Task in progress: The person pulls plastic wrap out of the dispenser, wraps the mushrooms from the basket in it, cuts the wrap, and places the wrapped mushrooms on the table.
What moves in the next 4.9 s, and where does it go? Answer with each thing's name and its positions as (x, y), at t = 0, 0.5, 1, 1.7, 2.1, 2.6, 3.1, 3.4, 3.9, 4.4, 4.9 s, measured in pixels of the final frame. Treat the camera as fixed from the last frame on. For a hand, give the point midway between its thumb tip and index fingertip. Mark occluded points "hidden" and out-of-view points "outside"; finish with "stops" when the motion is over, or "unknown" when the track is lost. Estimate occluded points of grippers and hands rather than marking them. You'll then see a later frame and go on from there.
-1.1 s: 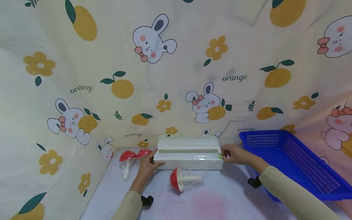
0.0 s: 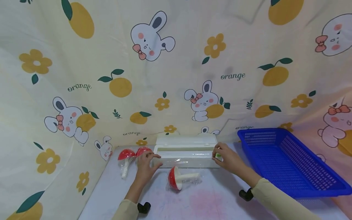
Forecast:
sheet of clear plastic wrap: (186, 168) (185, 172) (184, 176) (184, 178) (183, 178) (185, 176) stops
left hand: (164, 161) (169, 167) (174, 175) (177, 173) (177, 173) (178, 168) (178, 168) (175, 168) stops
right hand: (216, 159) (213, 168) (205, 178) (197, 175) (194, 179) (197, 177) (196, 174) (193, 176) (194, 175) stops

